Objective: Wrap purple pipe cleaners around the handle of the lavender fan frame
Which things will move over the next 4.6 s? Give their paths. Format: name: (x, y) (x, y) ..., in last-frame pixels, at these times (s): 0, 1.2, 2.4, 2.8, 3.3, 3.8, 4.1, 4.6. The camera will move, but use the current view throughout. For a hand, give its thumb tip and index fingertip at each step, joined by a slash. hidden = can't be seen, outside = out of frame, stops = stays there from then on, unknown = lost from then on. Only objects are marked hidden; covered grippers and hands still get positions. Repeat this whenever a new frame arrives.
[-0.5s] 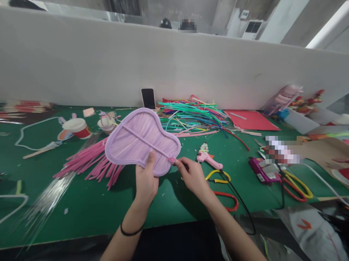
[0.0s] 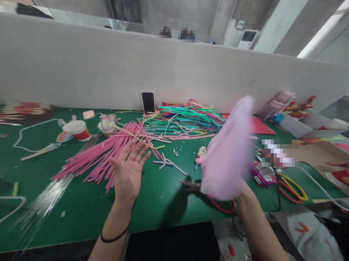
lavender butterfly-shaped fan: hidden (159, 151) (151, 142) (158, 150) (176, 139) (179, 134) (175, 135) (164, 149)
left hand: (107, 155)/(135, 141) (151, 153)/(148, 145) (153, 148)/(154, 142) (146, 143)/(154, 144) (158, 149)/(163, 155) (165, 155)/(164, 161) (152, 146)/(162, 150) (159, 158)/(159, 148)

